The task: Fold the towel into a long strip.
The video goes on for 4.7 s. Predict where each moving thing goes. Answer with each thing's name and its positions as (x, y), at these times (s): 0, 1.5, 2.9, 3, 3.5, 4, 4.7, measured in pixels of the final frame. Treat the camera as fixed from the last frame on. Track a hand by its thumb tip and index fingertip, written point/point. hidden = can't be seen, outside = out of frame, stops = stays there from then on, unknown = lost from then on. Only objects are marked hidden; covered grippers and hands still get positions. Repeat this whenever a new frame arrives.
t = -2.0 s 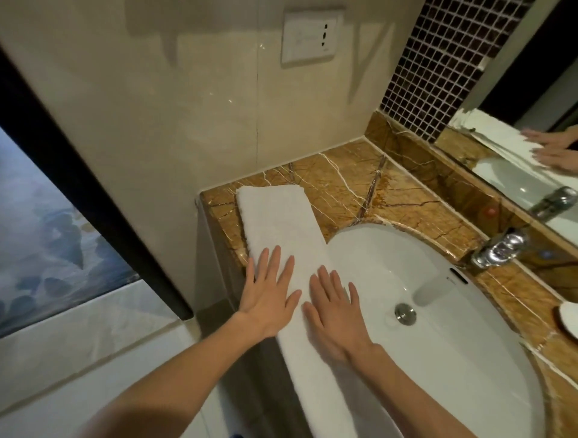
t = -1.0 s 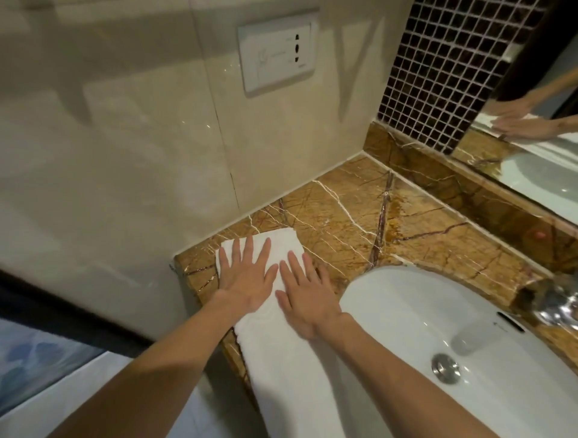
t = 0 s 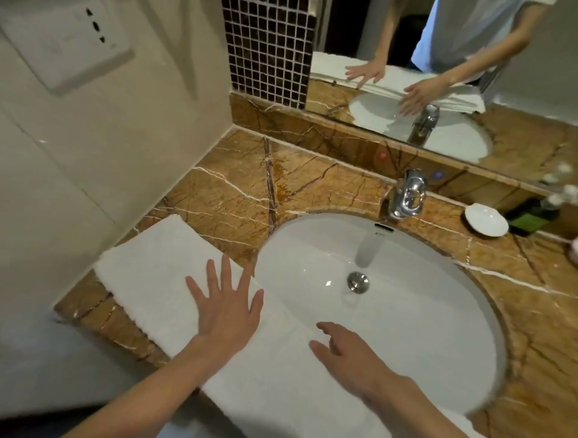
white folded hand towel: (257, 348) (274, 364) (277, 380) (290, 389) (281, 375) (255, 353) (257, 353)
left hand: (258, 288)/(245, 266) (376, 380)/(367, 373) (344, 387)/(332, 332) (305, 360)/(286, 311) (270, 347)/(248, 308) (239, 355)/(197, 328) (245, 350)/(212, 322)
right hand: (311, 339)/(315, 322) (447, 436)/outside (382, 425)/(391, 372) (358, 410)/(364, 361) (306, 374)/(312, 333) (280, 321)/(286, 316) (277, 312)/(284, 320)

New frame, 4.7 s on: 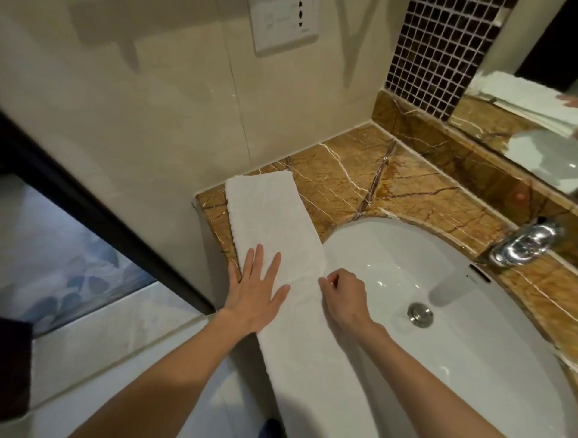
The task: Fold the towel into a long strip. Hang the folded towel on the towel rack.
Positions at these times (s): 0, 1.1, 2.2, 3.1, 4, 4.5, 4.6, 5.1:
white folded hand towel: (294, 294) (294, 287) (291, 163) outside hidden outside outside outside
left hand: (287, 283)/(275, 250) (267, 289)/(271, 291) (242, 100)/(250, 89) unknown
right hand: (324, 276)/(327, 285) (324, 277)/(333, 289) (333, 94)/(335, 55) unknown

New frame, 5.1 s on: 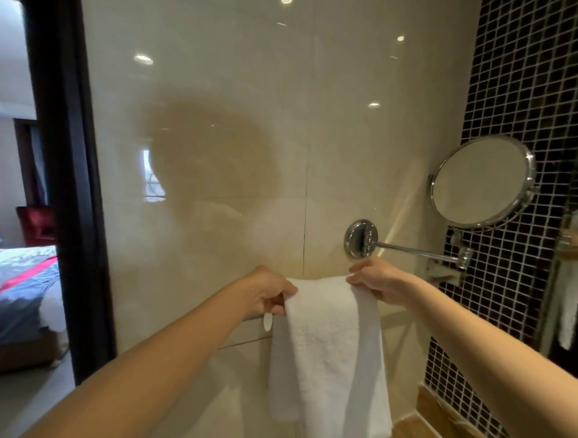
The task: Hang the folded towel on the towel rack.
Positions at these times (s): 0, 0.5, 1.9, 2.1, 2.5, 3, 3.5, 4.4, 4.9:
white folded hand towel: (332, 352) (328, 364) (326, 371) (327, 371) (325, 370) (322, 358) (322, 358) (317, 358) (316, 354)
left hand: (295, 296)/(293, 295) (286, 292)/(293, 289) (318, 317)/(317, 309) (318, 345)/(315, 335) (299, 361)/(290, 347) (308, 429)/(298, 413) (310, 430)/outside outside outside
right hand: (347, 283)/(348, 274) (347, 292)/(343, 289) (318, 292)/(323, 306) (320, 293)/(320, 303) (318, 293)/(317, 302) (319, 293)/(328, 308) (314, 284)/(326, 298) (306, 293)/(316, 305) (308, 298)/(308, 298)

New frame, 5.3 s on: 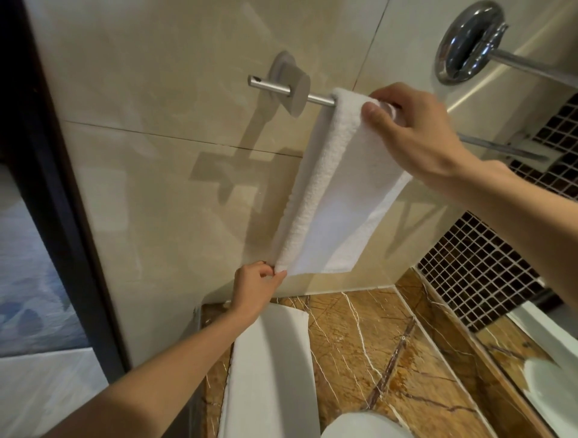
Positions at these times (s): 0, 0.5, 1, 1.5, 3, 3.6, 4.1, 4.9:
white folded hand towel: (339, 188) (338, 188) (339, 191) (341, 186) (370, 204) (398, 205) (422, 206) (430, 204)
left hand: (284, 274)/(274, 285) (285, 276)/(274, 262) (293, 284)/(284, 264) (290, 281)/(283, 287) (330, 278)/(321, 273) (364, 273)/(359, 266) (386, 273)/(381, 266) (394, 269)/(388, 260)
right hand: (368, 98)/(367, 96) (369, 106)/(371, 101) (369, 106)/(370, 105) (368, 107)/(369, 106) (435, 123)/(431, 125) (486, 138)/(478, 140) (514, 146)/(502, 148) (522, 147)/(508, 150)

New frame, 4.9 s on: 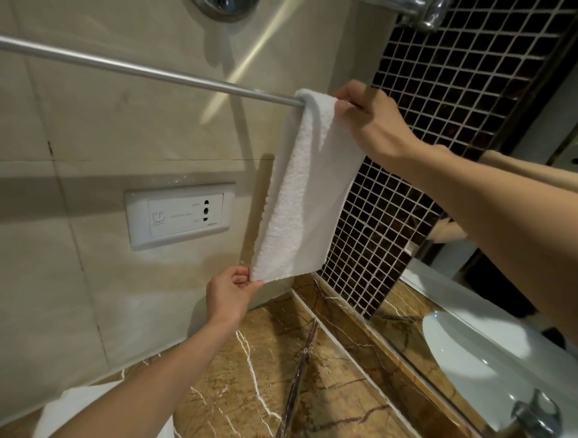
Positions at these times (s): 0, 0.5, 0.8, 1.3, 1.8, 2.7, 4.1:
white folded hand towel: (305, 190) (299, 212) (309, 182) stops
white folded hand towel: (77, 405) (77, 405) (77, 405) (77, 405) (77, 405) outside outside
left hand: (265, 281)/(253, 272) (229, 280)/(234, 265) (165, 362)/(183, 349) outside unknown
right hand: (341, 102)/(329, 109) (314, 115)/(308, 102) (259, 165)/(256, 140) outside unknown

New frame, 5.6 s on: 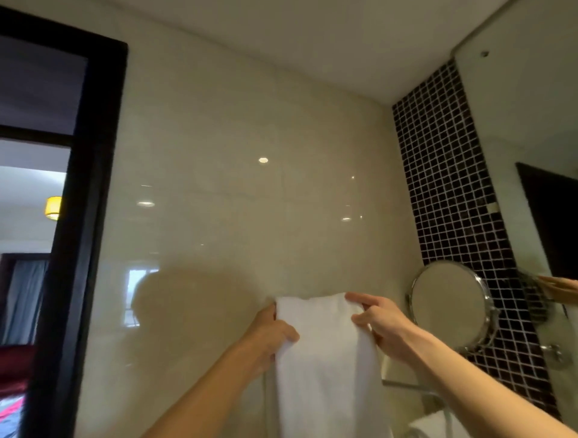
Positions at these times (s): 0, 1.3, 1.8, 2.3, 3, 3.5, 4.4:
white folded hand towel: (325, 366) outside outside outside outside outside outside
left hand: (296, 340)/(302, 312) outside outside outside outside outside outside
right hand: (355, 323)/(344, 298) outside outside outside outside outside outside

